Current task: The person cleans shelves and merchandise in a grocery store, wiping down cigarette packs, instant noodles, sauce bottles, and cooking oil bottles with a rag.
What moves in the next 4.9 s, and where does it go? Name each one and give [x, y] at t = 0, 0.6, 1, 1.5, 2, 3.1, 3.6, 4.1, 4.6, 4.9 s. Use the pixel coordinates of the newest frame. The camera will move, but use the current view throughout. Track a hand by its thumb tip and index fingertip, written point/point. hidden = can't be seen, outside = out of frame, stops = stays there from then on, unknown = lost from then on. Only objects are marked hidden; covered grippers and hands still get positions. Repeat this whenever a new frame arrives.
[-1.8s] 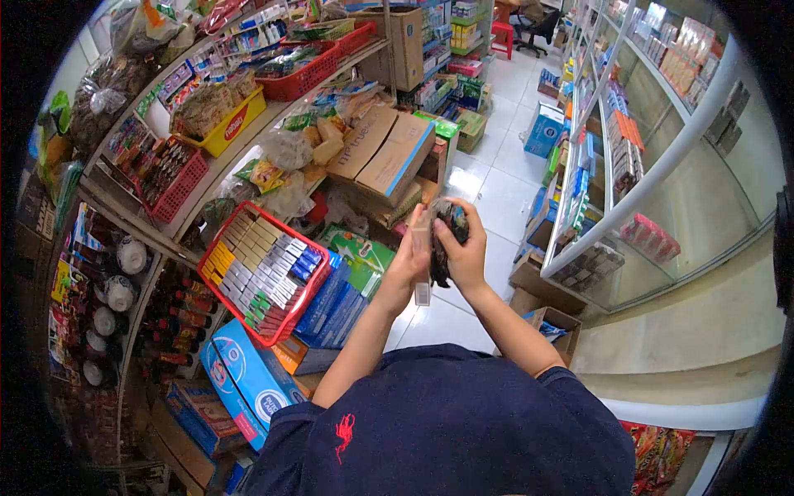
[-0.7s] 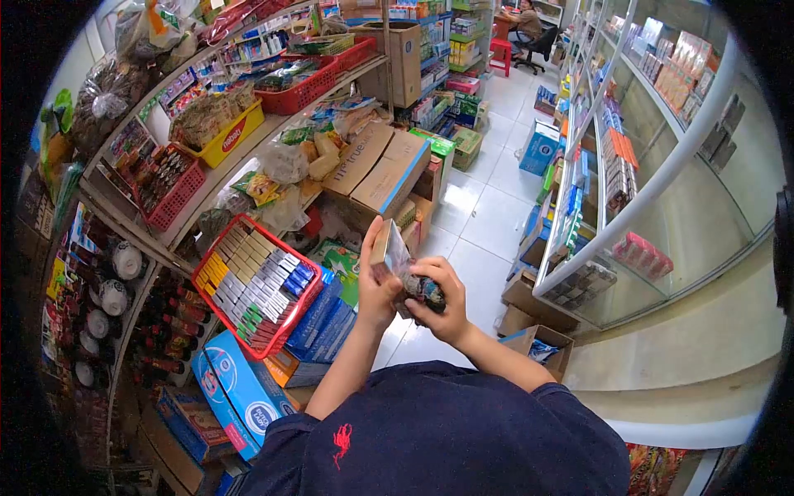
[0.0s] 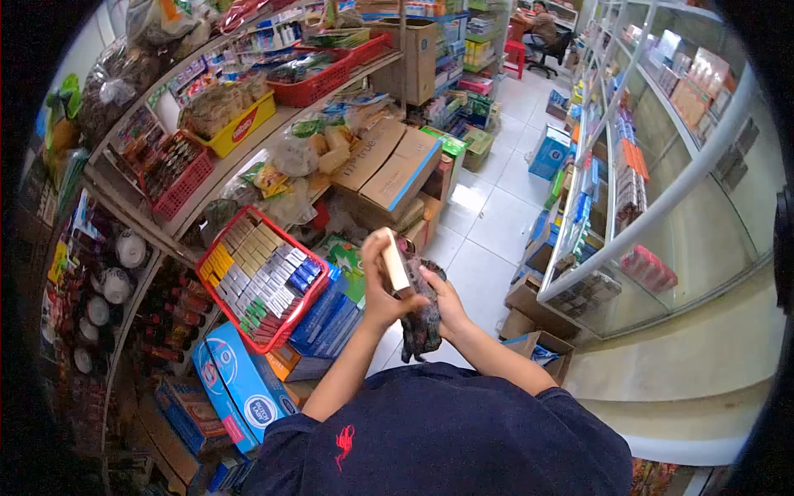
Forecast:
dark gray rag: [422, 320] [336, 272] [333, 261] [336, 241] [332, 222] [258, 357] [227, 284] [255, 216] [272, 218] [252, 188]
gold cigarette pack: [398, 265] [273, 262] [219, 222] [239, 214] hidden hidden hidden hidden hidden hidden
gold and green cigarette pack: hidden hidden hidden hidden hidden [249, 218] [245, 194] [259, 183] [247, 164] [255, 172]
left hand: [433, 305]/[383, 236] [294, 279]/[266, 241] [234, 222]/[209, 211] [249, 218]/[229, 199] [265, 216]/[244, 205] [245, 351]/[233, 361] [217, 276]/[202, 277] [250, 203]/[249, 198] [274, 214]/[266, 202] [262, 197]/[250, 184]
right hand: [422, 270]/[413, 270] [330, 258]/[334, 245] [328, 247]/[333, 239] [330, 238]/[333, 229] [324, 220]/[325, 213] [259, 224]/[241, 213] [256, 204]/[237, 184] [254, 199]/[262, 167] [243, 174]/[254, 150] [249, 172]/[254, 159]

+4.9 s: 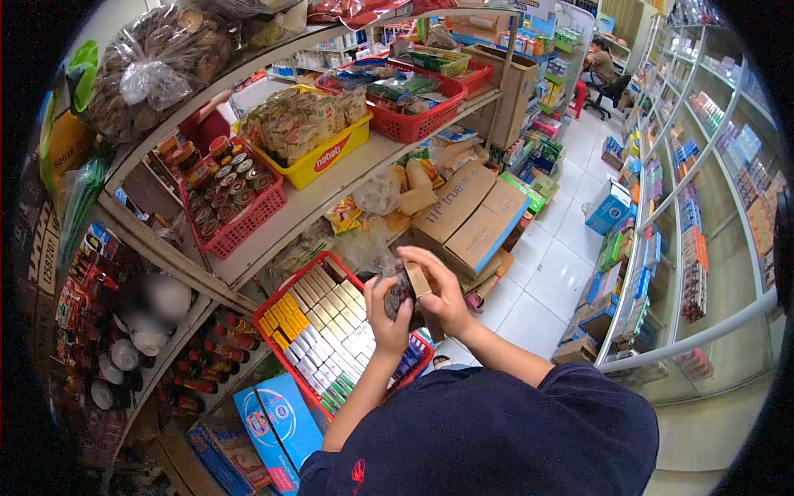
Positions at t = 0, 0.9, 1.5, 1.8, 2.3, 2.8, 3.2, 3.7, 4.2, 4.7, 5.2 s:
dark gray rag: [397, 293] [373, 305] [376, 302] [386, 304] [409, 286] [388, 299] [385, 310] [372, 332] [390, 304] [397, 304] [461, 261]
gold and green cigarette pack: [419, 285] [397, 310] [405, 312] [410, 300] [437, 258] [425, 287] [425, 296] [401, 303] [414, 301] [421, 291] [480, 275]
left hand: [412, 307]/[395, 286] [382, 310]/[368, 289] [387, 303]/[370, 287] [396, 305]/[381, 289] [422, 295]/[409, 275] [395, 290]/[376, 270] [394, 303]/[380, 282] [380, 319]/[360, 300] [394, 299]/[384, 279] [403, 291]/[394, 284] [470, 266]/[462, 251]
right hand: [424, 295]/[405, 253] [397, 285]/[373, 258] [395, 281]/[371, 263] [418, 280]/[382, 256] [471, 239]/[423, 218] [449, 251]/[433, 235] [428, 278]/[426, 259] [404, 286]/[412, 256] [410, 293]/[395, 246] [426, 299]/[400, 242] [489, 265]/[467, 208]

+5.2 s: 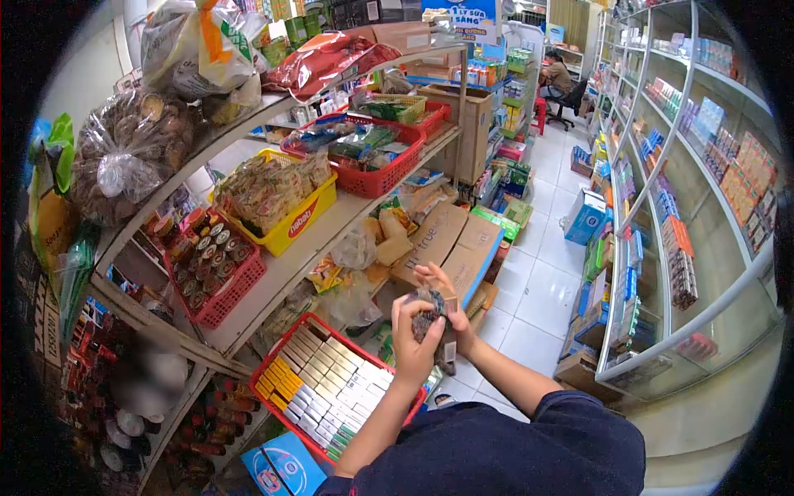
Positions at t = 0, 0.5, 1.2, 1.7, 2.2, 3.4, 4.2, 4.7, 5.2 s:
dark gray rag: [428, 316] [440, 336] [400, 356] [375, 336] [318, 433] [343, 488] [349, 492] [349, 489] [343, 481]
gold and green cigarette pack: [449, 325] [466, 315] [418, 315] [392, 314] [336, 334] [316, 326] [310, 319] [306, 323] [309, 334]
left hand: [437, 319]/[427, 306] [443, 323]/[437, 313] [370, 324]/[368, 312] [389, 343]/[377, 325] [327, 433]/[314, 422] [324, 484]/[315, 481] [338, 487]/[326, 486] [340, 486]/[328, 484] [336, 475]/[324, 475]
right hand: [454, 316]/[430, 262] [480, 324]/[451, 263] [413, 355]/[425, 278] [404, 342]/[396, 272] [350, 355]/[318, 313] [326, 335]/[305, 316] [326, 312]/[299, 294] [323, 325]/[296, 299] [306, 336]/[288, 320]

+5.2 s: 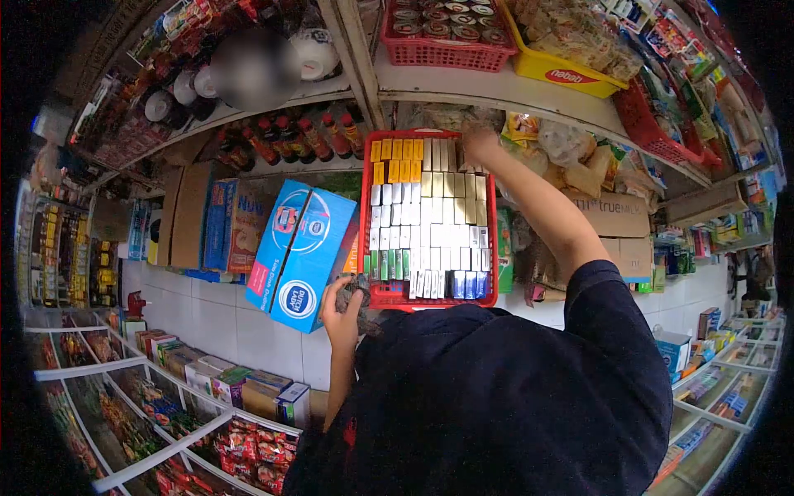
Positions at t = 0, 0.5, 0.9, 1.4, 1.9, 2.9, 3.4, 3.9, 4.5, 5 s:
dark gray rag: [356, 304] [356, 308] [356, 309] [352, 309] [357, 305] [467, 250] [515, 253] [496, 245] [440, 192] [410, 234]
left hand: [357, 292]/[348, 281] [359, 297]/[351, 285] [361, 297]/[351, 285] [359, 301]/[348, 289] [363, 295]/[353, 283] [446, 251]/[438, 223] [417, 211]/[408, 179] [417, 196]/[407, 183] [393, 171]/[409, 157] [368, 180]/[404, 167]
right hand: [468, 154]/[468, 127] [433, 160]/[455, 130] [435, 166]/[458, 134] [434, 157]/[454, 132] [432, 166]/[453, 136] [464, 242]/[468, 212] [519, 242]/[529, 227] [501, 236]/[513, 218] [433, 204]/[444, 161] [413, 247]/[401, 215]

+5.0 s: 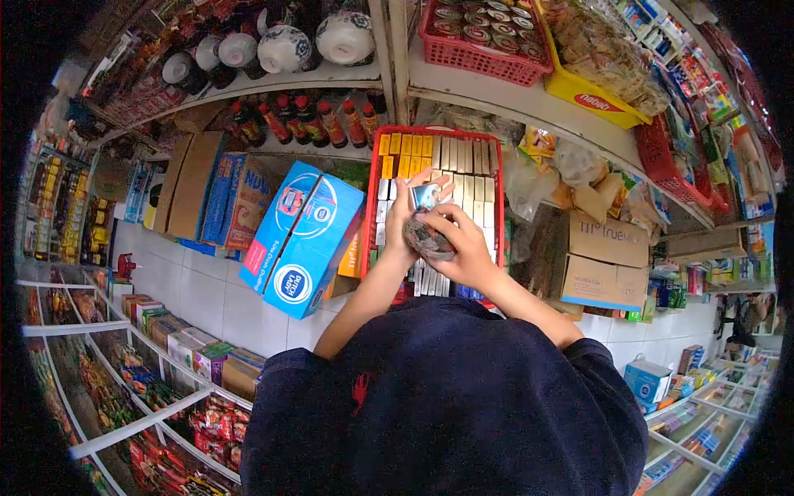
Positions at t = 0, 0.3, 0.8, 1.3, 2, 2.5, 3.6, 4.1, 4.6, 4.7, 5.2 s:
dark gray rag: [428, 238] [432, 245] [442, 246] [482, 232] [504, 203] [469, 251] [483, 253] [478, 254] [472, 258] [476, 254] [369, 359]
blue and white cigarette pack: [426, 205] [431, 203] [418, 211] [469, 200] [476, 203] [389, 159] [416, 180] [421, 178] hidden hidden hidden
left hand: [392, 177]/[428, 168] [394, 171]/[433, 158] [417, 171]/[428, 162] [454, 157]/[463, 158] [479, 208]/[478, 180] [393, 157]/[365, 120] [419, 186]/[414, 158] [425, 196]/[426, 164] [441, 206]/[430, 177] [447, 218]/[438, 192] [332, 348]/[326, 326]
right hand: [428, 252]/[423, 218] [427, 256]/[430, 224] [436, 263]/[441, 224] [472, 244]/[484, 214] [493, 199]/[502, 168] [459, 254]/[468, 227] [475, 249]/[487, 226] [470, 252]/[481, 228] [464, 255]/[476, 230] [473, 248]/[484, 219] [366, 347]/[346, 327]

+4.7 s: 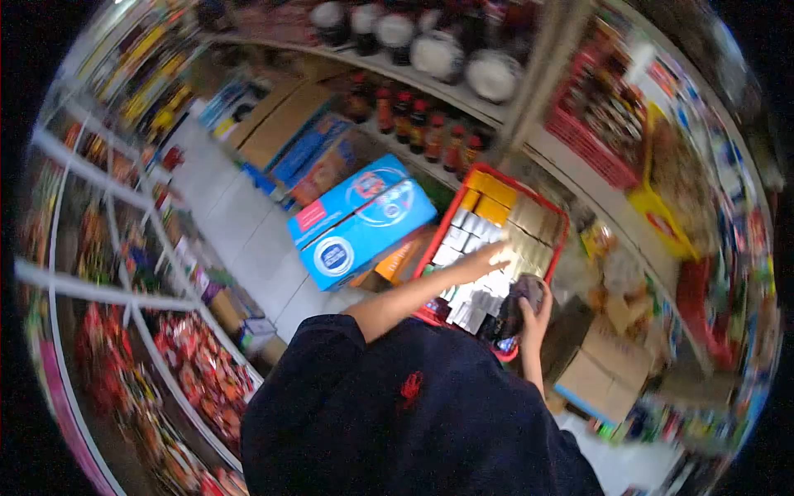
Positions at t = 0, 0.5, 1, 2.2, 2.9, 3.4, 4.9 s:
dark gray rag: [520, 306] [393, 350] [233, 363] [145, 371] [142, 356] [146, 363] [176, 414]
left hand: [508, 266]/[508, 242] [369, 324]/[370, 304] [247, 374]/[222, 360] [190, 422]/[187, 428] [182, 410]/[180, 421] [150, 363]/[148, 376] [177, 405]/[179, 418]
right hand: [521, 300]/[538, 281] [398, 338]/[391, 313] [230, 352]/[225, 353] [150, 370]/[141, 370] [147, 347]/[139, 352] [138, 332]/[133, 342] [122, 307]/[121, 303]

